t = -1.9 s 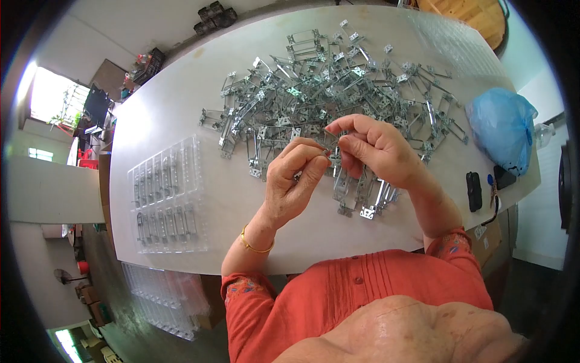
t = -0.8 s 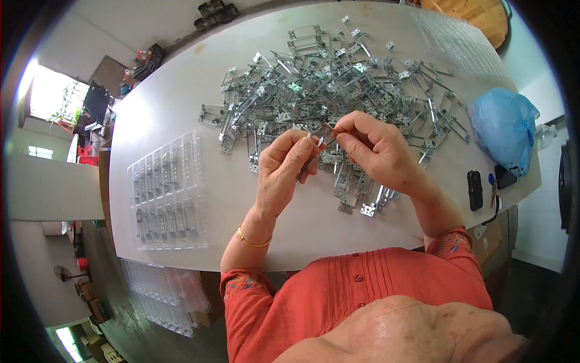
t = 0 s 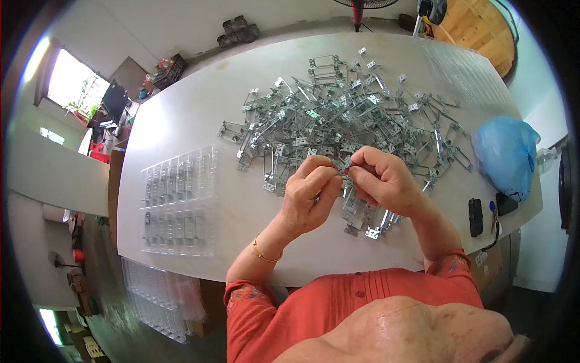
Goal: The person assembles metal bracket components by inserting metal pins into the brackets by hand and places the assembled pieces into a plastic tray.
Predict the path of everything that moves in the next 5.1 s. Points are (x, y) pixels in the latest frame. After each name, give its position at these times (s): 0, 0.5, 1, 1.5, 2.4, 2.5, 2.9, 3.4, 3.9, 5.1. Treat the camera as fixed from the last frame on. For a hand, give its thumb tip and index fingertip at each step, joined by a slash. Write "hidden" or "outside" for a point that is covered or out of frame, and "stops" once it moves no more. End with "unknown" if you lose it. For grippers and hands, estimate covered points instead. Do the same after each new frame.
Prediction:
metal bracket: (337, 174) (340, 170) (333, 164) (318, 164) (336, 160) (336, 160) (344, 170) (341, 171) (327, 164) (335, 162)
thin metal pin: (345, 166) (340, 159) (354, 144) (344, 150) (345, 154) (345, 154) (347, 158) (346, 160) (352, 148) (351, 154)
left hand: (338, 179)/(337, 177) (337, 175)/(337, 178) (326, 195)/(332, 146) (326, 180)/(324, 147) (329, 165)/(339, 160) (330, 166)/(337, 158) (343, 180)/(339, 165) (345, 186)/(342, 164) (315, 159)/(338, 156) (326, 167)/(338, 158)
right hand: (353, 172)/(352, 175) (354, 172)/(352, 167) (365, 154)/(360, 149) (354, 159)/(350, 158) (356, 163)/(354, 163) (355, 165)/(353, 161) (356, 166)/(350, 154) (359, 163)/(356, 162) (359, 158)/(357, 155) (361, 163)/(358, 161)

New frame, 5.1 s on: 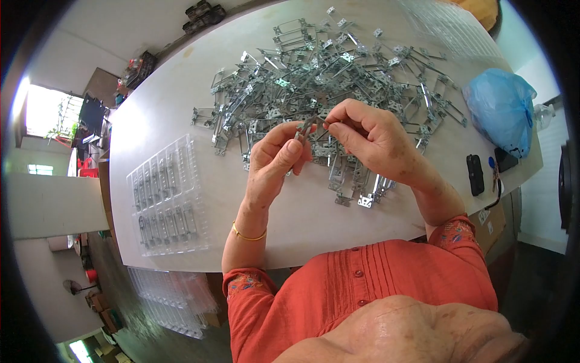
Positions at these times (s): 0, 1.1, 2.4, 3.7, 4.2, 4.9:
metal bracket: (306, 132) (334, 155) (318, 134) (316, 116) (321, 129) (205, 142)
thin metal pin: (323, 121) (335, 108) (325, 131) (337, 98) (343, 90) (354, 90)
left hand: (295, 140)/(310, 127) (324, 165)/(333, 149) (319, 151)/(312, 128) (296, 137)/(302, 124) (316, 153)/(317, 145) (204, 158)/(202, 153)
right hand: (335, 129)/(332, 128) (342, 111)/(343, 117) (331, 138)/(332, 142) (347, 104)/(343, 105) (351, 99)/(344, 97) (362, 102)/(352, 92)

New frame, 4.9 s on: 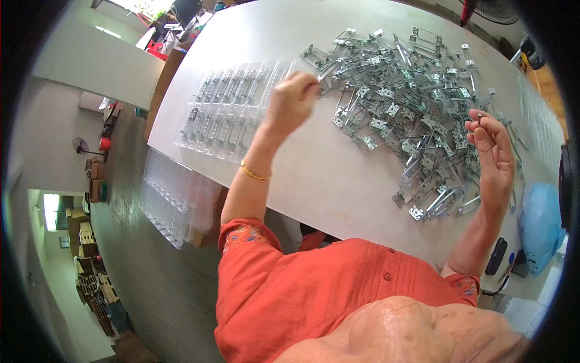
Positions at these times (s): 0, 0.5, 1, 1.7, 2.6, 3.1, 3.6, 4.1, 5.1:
metal bracket: (324, 74) (257, 88) (259, 88) (261, 86) (267, 85) stops
thin metal pin: (478, 120) (470, 121) (465, 122) (466, 124) (540, 158) hidden hidden (540, 289) (533, 190)
left hand: (316, 86)/(317, 81) (251, 92)/(252, 91) (257, 93)/(257, 92) (260, 94)/(259, 92) (313, 80)/(295, 99) outside outside outside (318, 71)/(316, 70)
right hand: (479, 132)/(476, 120) (472, 132)/(467, 126) (468, 132)/(464, 126) (468, 134)/(464, 127) (532, 168)/(525, 156) (553, 258)/(552, 242) (536, 304)/(539, 286) (529, 300)/(530, 280) (527, 203)/(520, 187)

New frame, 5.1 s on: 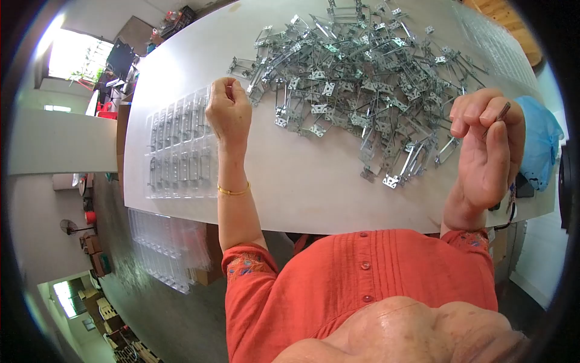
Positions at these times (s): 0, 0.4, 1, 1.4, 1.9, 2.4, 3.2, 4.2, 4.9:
thin metal pin: (503, 112) (492, 110) (474, 108) (466, 108) (425, 86) (402, 66) (390, 74) (383, 73) (382, 75)
metal bracket: hidden hidden (265, 83) (263, 85) (320, 71) (365, 95) (366, 90) (360, 82) (371, 96)
left hand: (236, 83)/(235, 83) (233, 80)/(231, 80) (258, 80)/(255, 81) (254, 76)/(251, 75) (310, 92)/(311, 88) (361, 106)/(364, 99) (350, 82)/(368, 98) (346, 88)/(357, 98) (361, 107)/(366, 109)
right hand: (501, 129)/(485, 114) (491, 126)/(476, 114) (471, 123)/(463, 115) (466, 125)/(455, 114) (427, 104)/(423, 99) (407, 78)/(408, 76) (397, 85)/(398, 82) (393, 85)/(395, 85) (391, 88)/(386, 81)

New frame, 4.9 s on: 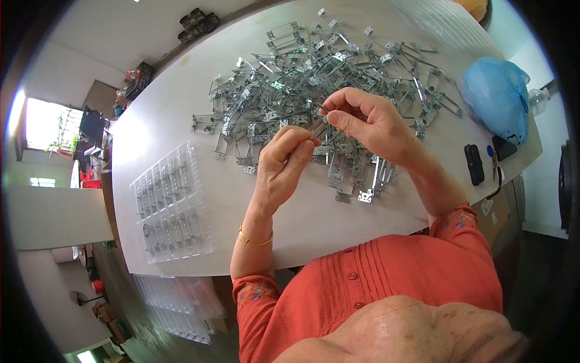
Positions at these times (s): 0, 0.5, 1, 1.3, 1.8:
thin metal pin: (321, 107) (336, 90) (319, 104) (319, 104) (323, 107)
metal bracket: (317, 130) (315, 131) (298, 124) (301, 123) (320, 128)
left hand: (310, 144)/(316, 143) (304, 143)/(315, 145) (280, 131)/(294, 134) (288, 135)/(302, 137) (306, 146)/(313, 146)
right hand: (332, 118)/(327, 111) (340, 98)/(336, 97) (331, 114)/(329, 115) (331, 113)/(330, 114) (336, 108)/(326, 111)

